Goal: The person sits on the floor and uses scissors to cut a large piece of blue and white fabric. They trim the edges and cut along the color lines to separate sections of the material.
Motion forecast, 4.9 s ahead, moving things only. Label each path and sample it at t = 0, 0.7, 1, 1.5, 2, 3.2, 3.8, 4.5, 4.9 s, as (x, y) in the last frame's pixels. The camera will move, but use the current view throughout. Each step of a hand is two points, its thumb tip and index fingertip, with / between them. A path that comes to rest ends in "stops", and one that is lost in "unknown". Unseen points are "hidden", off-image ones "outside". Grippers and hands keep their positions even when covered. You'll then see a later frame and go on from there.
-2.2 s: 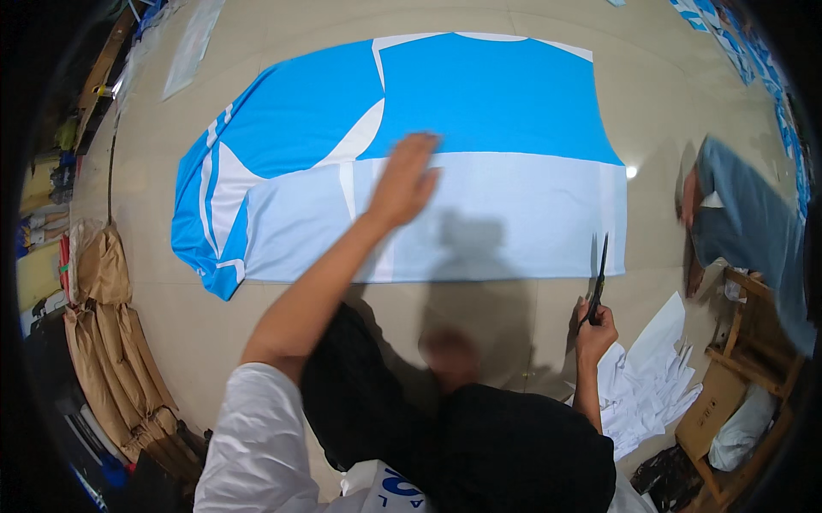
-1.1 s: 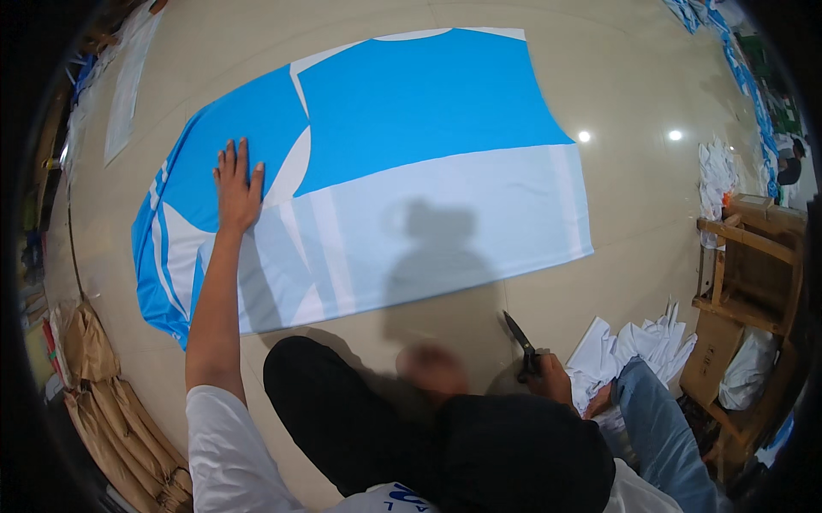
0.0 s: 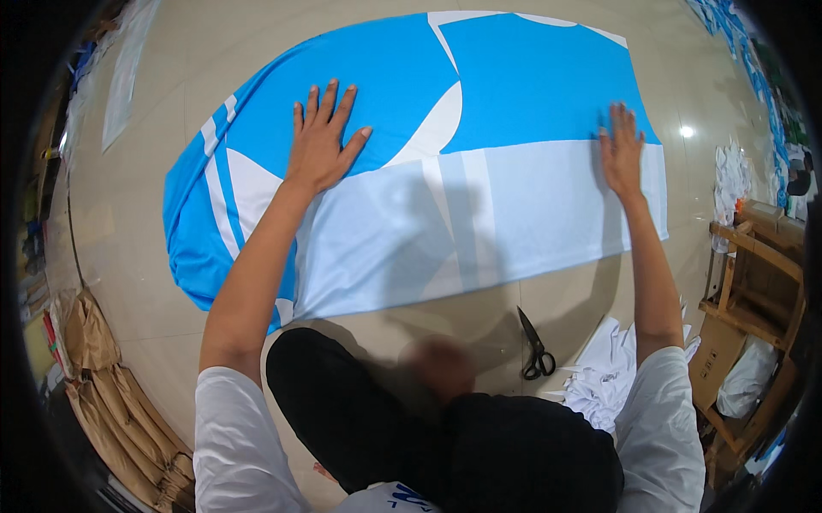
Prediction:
left hand: (366, 131)/(350, 88) (358, 132)/(339, 92) (303, 160)/(287, 127) (403, 184)/(398, 160) (409, 167)/(404, 163) (426, 205)/(418, 159) (417, 189)/(405, 145) (394, 172)/(378, 128) (442, 218)/(427, 171)
right hand: (598, 130)/(608, 102) (532, 116)/(535, 90) (478, 158)/(480, 149) (471, 164)/(473, 160) (476, 155)/(474, 150) (491, 169)/(507, 128) (519, 162)/(534, 129) stops

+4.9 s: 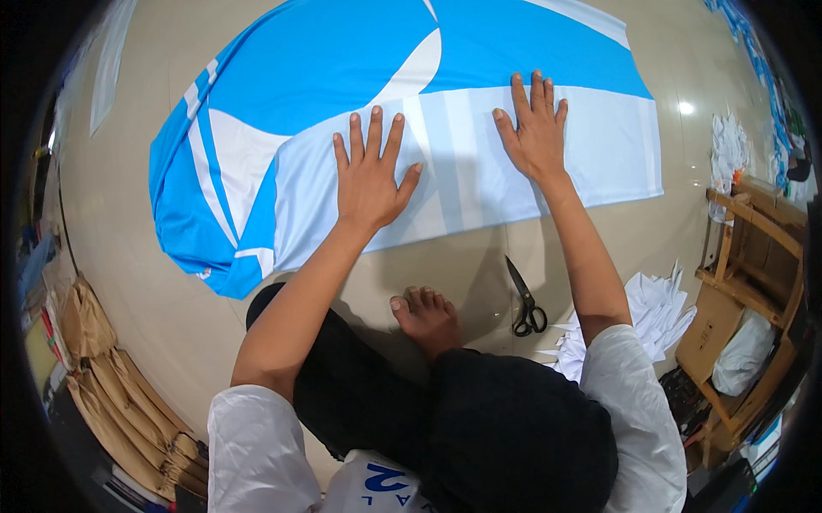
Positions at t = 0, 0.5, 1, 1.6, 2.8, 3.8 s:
black scissors: (527, 299) (523, 292) (528, 300) (468, 292) (458, 272) (458, 269)
right hand: (497, 111)/(517, 76) (529, 289)/(538, 281) (525, 331)/(535, 316) (465, 319)/(463, 323) (451, 294)/(454, 306) (449, 294)/(457, 307)

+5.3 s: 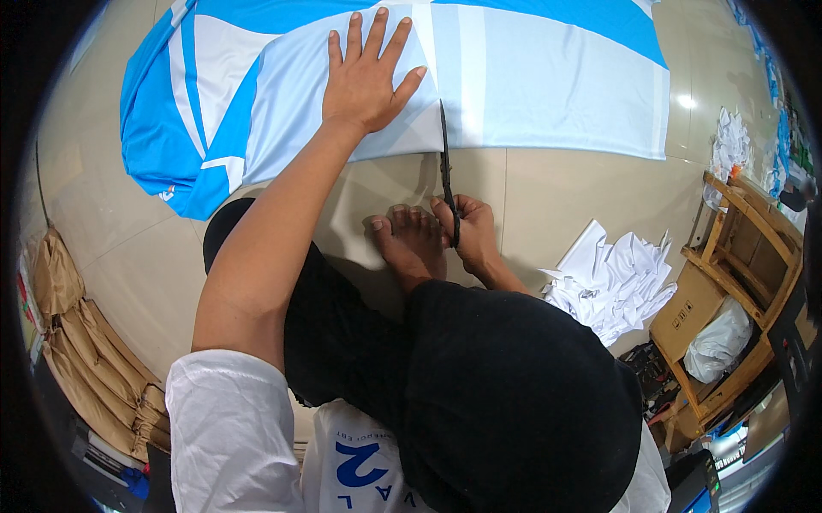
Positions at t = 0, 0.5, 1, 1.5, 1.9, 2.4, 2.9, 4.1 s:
black scissors: (446, 173) (447, 159) (446, 157) (447, 140) (446, 138) (443, 124) (444, 119) (441, 91)
right hand: (432, 200)/(435, 215) (433, 189)/(438, 205) (432, 184)/(437, 201) (433, 169)/(440, 188) (432, 166)/(437, 183) (428, 149)/(437, 168) (428, 142)/(437, 162) (428, 115)/(437, 136)

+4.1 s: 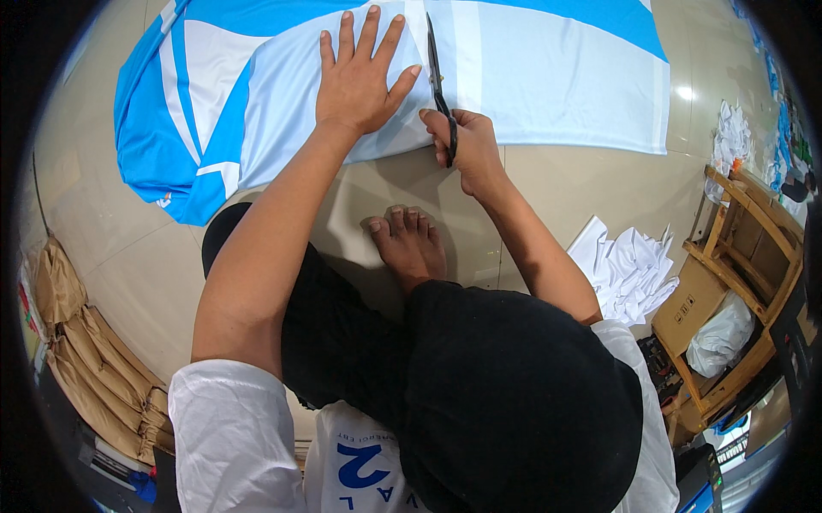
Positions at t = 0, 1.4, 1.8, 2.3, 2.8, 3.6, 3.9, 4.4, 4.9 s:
black scissors: (437, 88) (433, 66) (434, 65) (619, 77) (648, 78) (596, 75) (593, 82) (551, 74) (496, 133)
large blue and white fabric: hidden (408, 35) (408, 30) (410, 13) (421, 47) (425, 51) (430, 45) stops
right hand: (424, 114)/(434, 134) (418, 93)/(432, 109) (421, 90)/(434, 112) (589, 87)/(606, 100) (628, 82)/(653, 94) (572, 84)/(607, 86) (565, 90)/(601, 91) (528, 91)/(569, 85) (470, 158)/(478, 174)

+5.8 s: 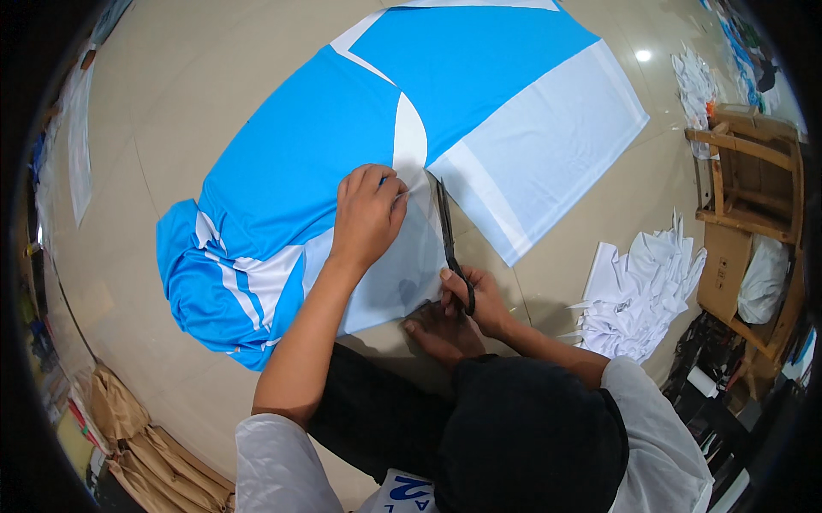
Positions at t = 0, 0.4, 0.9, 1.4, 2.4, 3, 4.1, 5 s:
black scissors: (448, 246) (430, 225) (424, 210) (424, 208) (427, 208) (432, 210) (442, 201) (444, 193)
right hand: (442, 272)/(445, 292) (423, 247)/(423, 269) (410, 231)/(409, 253) (407, 227)/(407, 248) (410, 231)/(415, 249) (419, 236)/(425, 251) (433, 232)/(440, 246) (439, 222)/(447, 234)

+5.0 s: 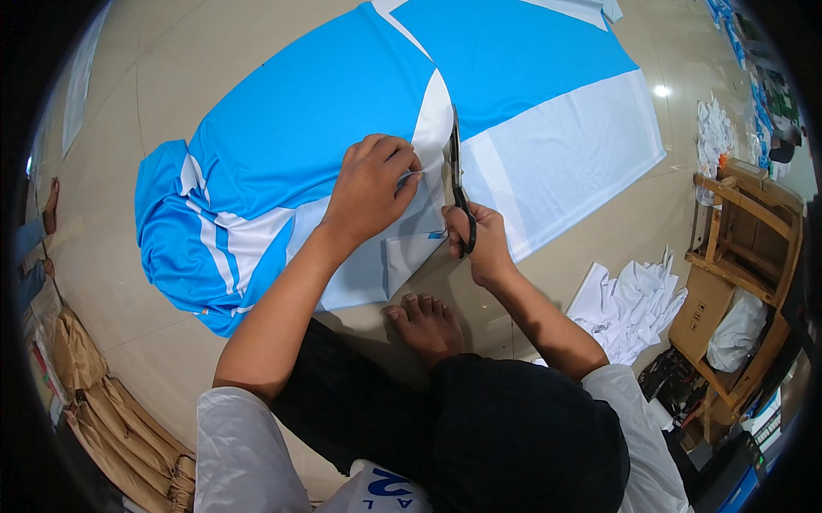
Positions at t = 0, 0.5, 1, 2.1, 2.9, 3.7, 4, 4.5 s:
black scissors: (456, 181) (461, 170) (465, 163) (472, 143) (473, 140) (472, 131) (473, 131) (474, 119)
right hand: (445, 209)/(450, 224) (451, 200)/(457, 216) (457, 193)/(466, 210) (469, 175)/(480, 188) (470, 171)/(482, 184) (471, 159)/(483, 172) (471, 160)/(484, 173) (472, 147)/(486, 157)

